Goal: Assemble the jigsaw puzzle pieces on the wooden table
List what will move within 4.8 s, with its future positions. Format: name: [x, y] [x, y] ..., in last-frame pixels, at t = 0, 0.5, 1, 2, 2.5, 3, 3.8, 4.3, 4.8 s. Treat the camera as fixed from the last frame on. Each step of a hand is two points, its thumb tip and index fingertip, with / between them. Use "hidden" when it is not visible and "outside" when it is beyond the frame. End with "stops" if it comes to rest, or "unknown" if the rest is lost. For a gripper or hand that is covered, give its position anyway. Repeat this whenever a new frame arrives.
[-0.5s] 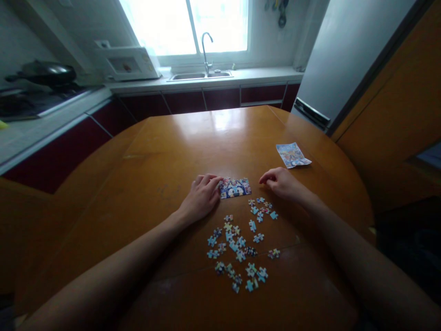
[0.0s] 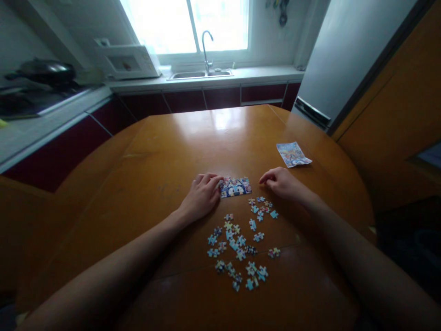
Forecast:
right hand: [267, 183]/[259, 186] [266, 183]/[259, 186] [267, 183]/[259, 186] [261, 185]/[252, 189] [260, 185]/[251, 189] [261, 184]/[252, 188] [263, 200]/[254, 198] [268, 233]/[267, 239] [279, 250]/[277, 254]

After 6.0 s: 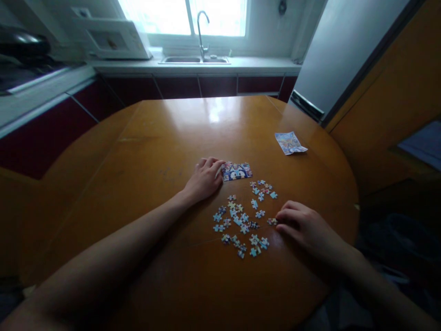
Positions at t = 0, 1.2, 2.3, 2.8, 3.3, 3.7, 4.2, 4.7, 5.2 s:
right hand: [279, 225]/[277, 227] [257, 228]/[256, 231] [268, 193]/[266, 197] [261, 173]/[260, 175] [272, 165]/[268, 166] [269, 170]/[266, 171] [264, 176]/[262, 177] stops

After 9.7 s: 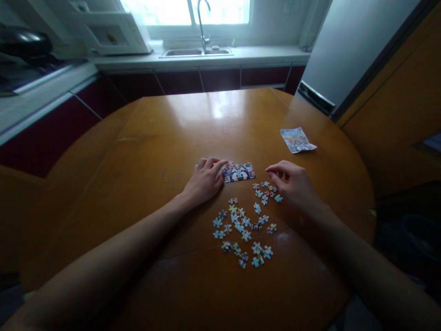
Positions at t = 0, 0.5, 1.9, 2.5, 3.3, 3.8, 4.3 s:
dark blue puzzle piece: [256, 226] [256, 226] [256, 226] [256, 226] [256, 226] [255, 225] [252, 172]
right hand: [270, 174]/[266, 175] [270, 174]/[267, 175] [263, 184]/[260, 182] [271, 178]/[266, 177] [267, 185]/[263, 186] [257, 222]/[259, 228] [254, 172]/[253, 174]

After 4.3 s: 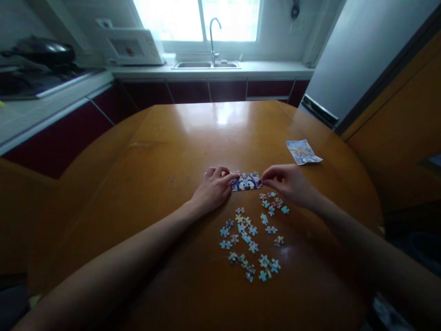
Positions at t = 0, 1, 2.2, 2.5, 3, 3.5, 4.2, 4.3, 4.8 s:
dark blue puzzle piece: [260, 182] [242, 171] [244, 166] [242, 171] stops
right hand: [262, 182]/[261, 184] [245, 171]/[242, 174] [245, 165]/[244, 166] [243, 171]/[242, 173] [243, 171]/[241, 173] [243, 172]/[242, 173] [251, 167]/[244, 172] stops

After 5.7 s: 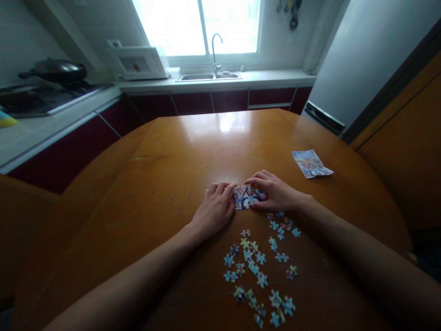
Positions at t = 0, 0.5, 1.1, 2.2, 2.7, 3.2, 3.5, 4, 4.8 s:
right hand: [253, 205]/[244, 187] [254, 199]/[245, 180] [258, 181]/[249, 183] [251, 186]/[243, 190] [263, 172]/[255, 174] [256, 180]/[250, 183] [254, 185]/[246, 188] stops

